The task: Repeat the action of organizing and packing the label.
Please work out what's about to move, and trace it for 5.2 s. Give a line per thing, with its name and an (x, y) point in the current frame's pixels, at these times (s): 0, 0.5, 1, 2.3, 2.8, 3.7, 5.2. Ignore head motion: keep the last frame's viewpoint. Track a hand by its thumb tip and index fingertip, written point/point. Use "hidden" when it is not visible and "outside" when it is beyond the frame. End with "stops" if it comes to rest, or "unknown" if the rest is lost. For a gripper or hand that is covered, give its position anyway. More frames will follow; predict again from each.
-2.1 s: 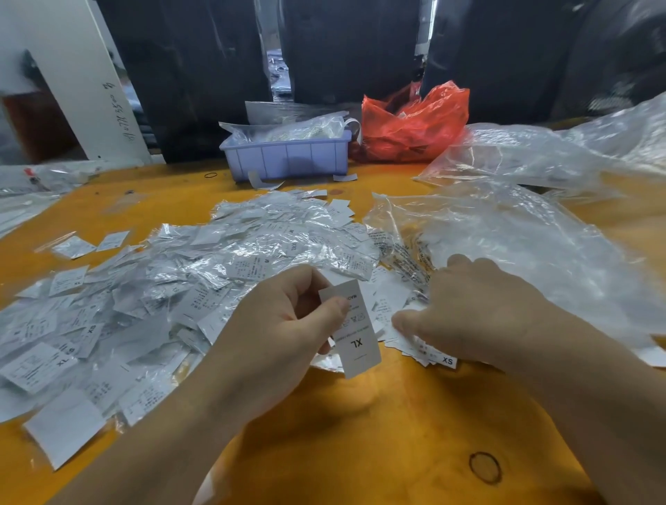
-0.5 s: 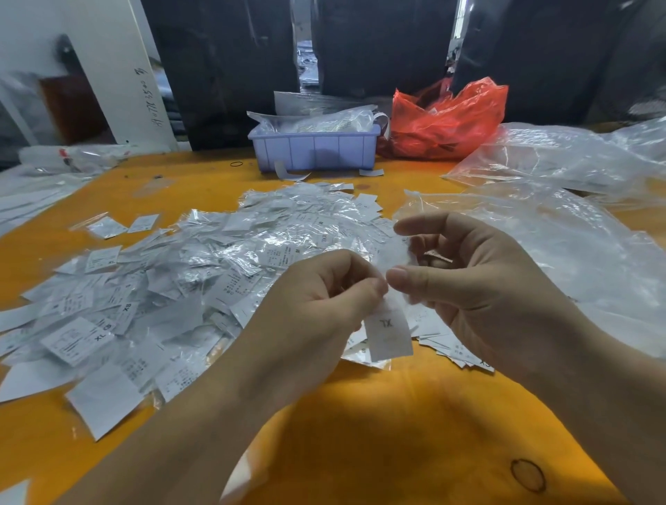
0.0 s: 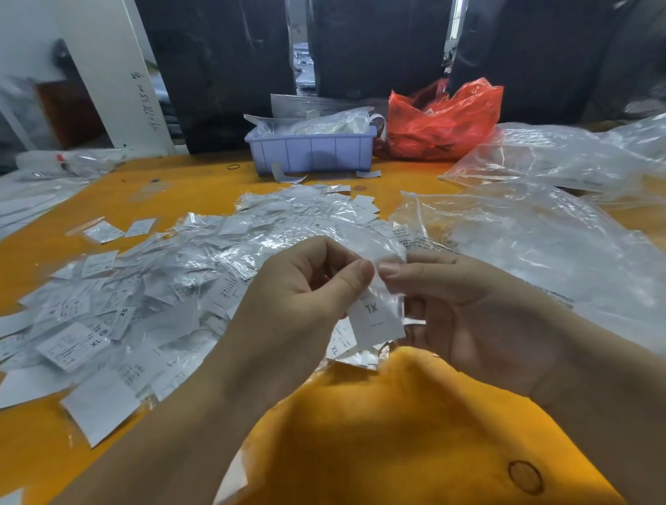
white XL size label: (370, 312) (391, 338) (355, 336) (365, 266) (382, 293) (380, 299) (375, 288)
small clear plastic bag: (383, 273) (404, 282) (389, 311) (438, 227) (413, 237) (417, 245) (400, 231)
left hand: (377, 261)/(377, 286) (398, 292)/(395, 316) (388, 301)/(377, 313) (363, 299)/(381, 281) (393, 305)/(398, 310) (377, 294)/(379, 317) (367, 271)/(368, 308)
right hand: (378, 280)/(352, 284) (398, 268)/(397, 273) (398, 344)/(376, 327) (420, 242)/(407, 241) (406, 254)/(406, 271) (403, 247)/(412, 274) (393, 262)/(394, 270)

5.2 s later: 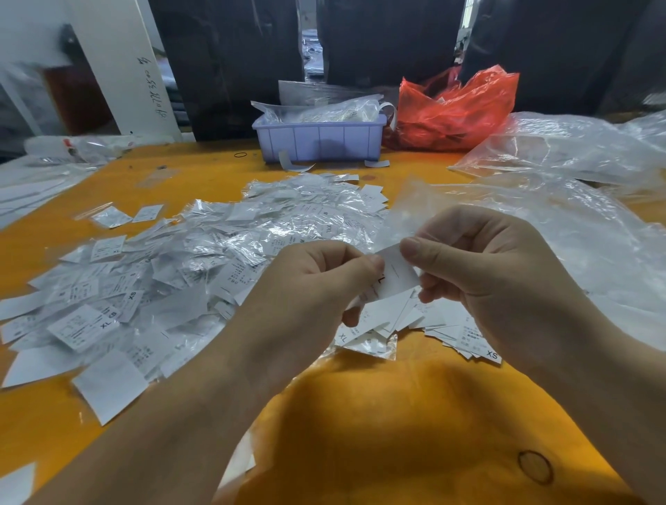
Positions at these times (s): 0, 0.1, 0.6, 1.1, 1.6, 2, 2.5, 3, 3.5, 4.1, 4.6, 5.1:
white XL size label: (386, 275) (384, 274) (370, 264) (393, 282) (394, 286) (380, 279) (379, 278) (395, 254) (406, 254) (408, 257) (396, 262) (348, 279)
small clear plastic bag: (413, 217) (411, 216) (408, 222) (412, 226) (408, 227) (401, 234) (405, 234) (408, 236) (411, 244) (408, 252) (396, 258) (345, 274)
left hand: (378, 257)/(378, 295) (376, 254)/(378, 294) (362, 244)/(366, 284) (385, 267)/(387, 304) (386, 271)/(385, 311) (374, 262)/(375, 298) (377, 269)/(395, 277) (370, 268)/(383, 275) (368, 269)/(384, 265) (381, 257)/(371, 278) (377, 243)/(384, 275) (334, 264)/(321, 232)
right hand: (406, 248)/(405, 257) (406, 251)/(406, 259) (402, 271)/(401, 258) (415, 253)/(416, 248) (410, 255)/(420, 262) (405, 277)/(415, 270) (407, 268)/(420, 253) (405, 264)/(401, 228) (400, 274)/(388, 231) (387, 296)/(372, 257) (383, 275)/(394, 244) (437, 290)/(431, 265)

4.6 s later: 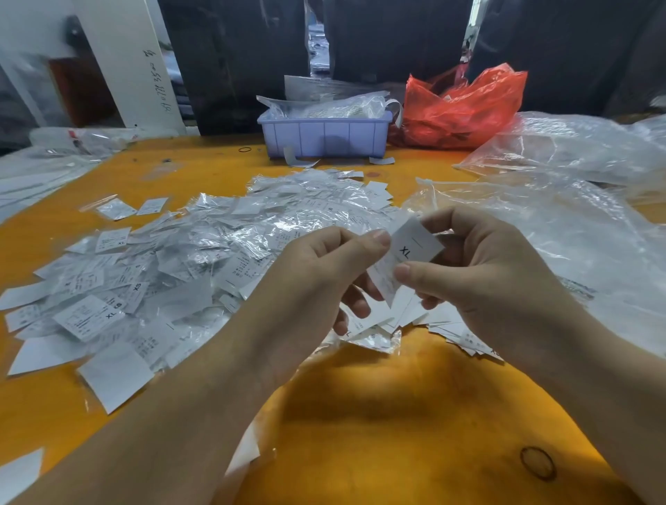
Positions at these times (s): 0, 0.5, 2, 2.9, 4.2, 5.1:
white XL size label: (403, 257) (353, 274) hidden hidden hidden hidden
small clear plastic bag: (403, 253) (351, 269) hidden hidden hidden hidden
white S size label: hidden hidden (430, 271) (403, 281) (390, 301) (393, 308)
small clear plastic bag: hidden hidden hidden hidden (439, 286) (418, 272)
left hand: (384, 237)/(391, 270) (340, 258)/(328, 227) (419, 291)/(411, 292) (380, 272)/(402, 278) (398, 268)/(398, 278) (391, 248)/(402, 286)
right hand: (389, 270)/(400, 239) (441, 287)/(436, 262) (402, 276)/(409, 272) (463, 251)/(470, 233) (429, 259)/(435, 228) (425, 263)/(417, 216)

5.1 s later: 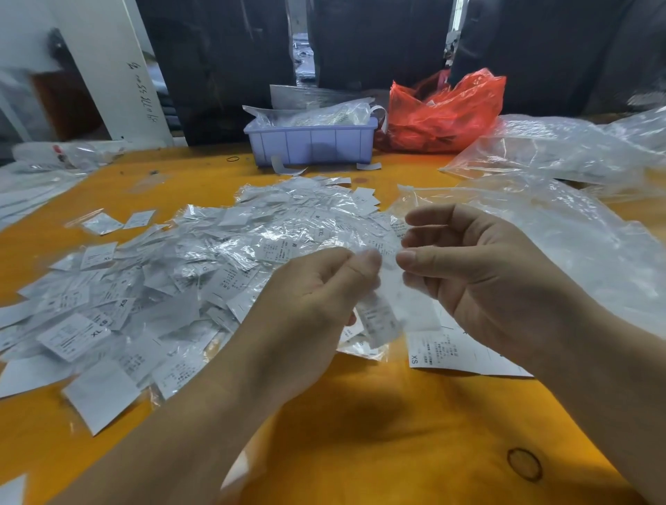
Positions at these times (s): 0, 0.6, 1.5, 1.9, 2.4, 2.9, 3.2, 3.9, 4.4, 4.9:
white S size label: (377, 315) (375, 294) (366, 294) (372, 306) (355, 279) (340, 255) (340, 250) (321, 236) (334, 236) (350, 244)
small clear plastic bag: (401, 279) (404, 256) (403, 252) (382, 260) (377, 284) (417, 224) (427, 212) (409, 286) (409, 344) (409, 336)
left hand: (372, 257)/(386, 293) (370, 275)/(380, 263) (356, 270)/(382, 245) (376, 248)/(398, 274) (358, 289)/(346, 311) (366, 265)/(340, 206) (350, 256)/(363, 240) (328, 240)/(336, 228) (360, 245)/(344, 223) (374, 263)/(359, 231)
right hand: (407, 271)/(398, 223) (415, 247)/(411, 257) (410, 255)/(391, 258) (384, 273)/(377, 298) (389, 324)/(385, 321) (403, 267)/(420, 278) (410, 241)/(416, 254) (413, 285)/(413, 312) (364, 317)/(384, 354) (373, 308)/(377, 346)

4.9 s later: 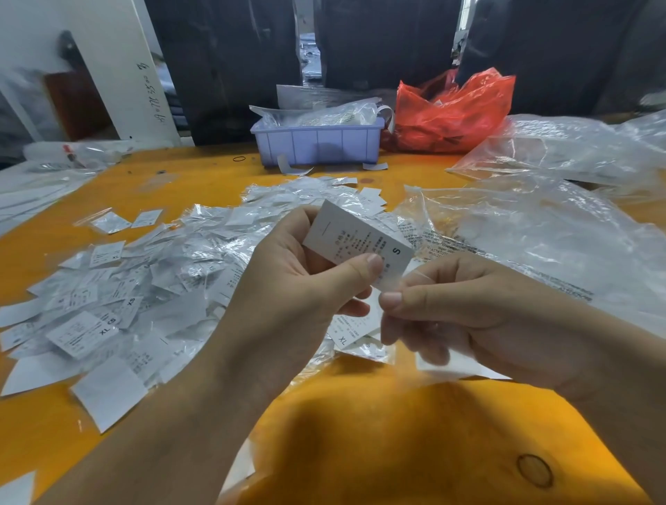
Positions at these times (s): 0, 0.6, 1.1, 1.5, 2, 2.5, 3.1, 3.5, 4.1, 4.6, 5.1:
white S size label: (358, 245) (356, 242) (368, 248) (375, 261) (362, 262) (357, 265) (361, 263) (342, 239) (358, 243) (382, 272) (380, 268)
small clear plastic bag: (418, 338) (419, 344) (421, 341) (433, 354) (431, 321) (425, 322) (416, 306) (406, 273) (409, 242) (417, 228) (411, 236)
left hand: (382, 265)/(367, 232) (382, 263)/(363, 226) (392, 278)/(379, 243) (392, 299)/(391, 268) (378, 292)/(382, 260) (366, 294)/(374, 264) (394, 295)/(385, 268) (370, 260)/(357, 230) (368, 252)/(383, 234) (385, 273)/(395, 280) (388, 268)/(390, 285)
right hand: (381, 310)/(386, 348) (380, 317)/(397, 361) (382, 310)/(393, 350) (387, 315)/(404, 361) (411, 290)/(401, 305) (404, 291)/(395, 306) (394, 283)/(381, 295) (401, 277)/(382, 273) (401, 265)/(387, 271) (412, 251)/(409, 267) (385, 274)/(402, 276)

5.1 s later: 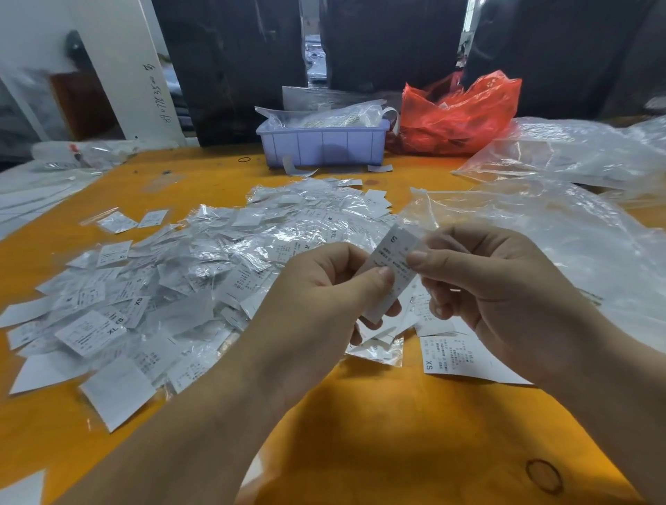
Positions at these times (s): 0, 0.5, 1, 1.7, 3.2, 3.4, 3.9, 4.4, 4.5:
white S size label: (389, 271) (403, 293) (408, 297) (402, 280) (380, 268) (385, 267) (396, 282) (381, 269) (380, 268)
small clear plastic bag: (421, 239) (426, 246) (438, 247) (437, 251) (415, 248) (419, 247) (426, 256) (419, 251) (418, 250)
left hand: (397, 270)/(399, 288) (406, 300)/(412, 315) (407, 309)/(413, 321) (392, 297)/(401, 309) (374, 262)/(388, 278) (379, 264)/(398, 268) (387, 286)/(397, 298) (375, 263)/(386, 277) (376, 262)/(388, 275)
right hand: (395, 277)/(411, 279) (405, 253)/(414, 279) (426, 242)/(427, 270) (411, 261)/(417, 265) (423, 263)/(414, 241) (421, 262)/(413, 243) (414, 277)/(409, 249) (417, 279)/(403, 241) (418, 275)/(404, 238)

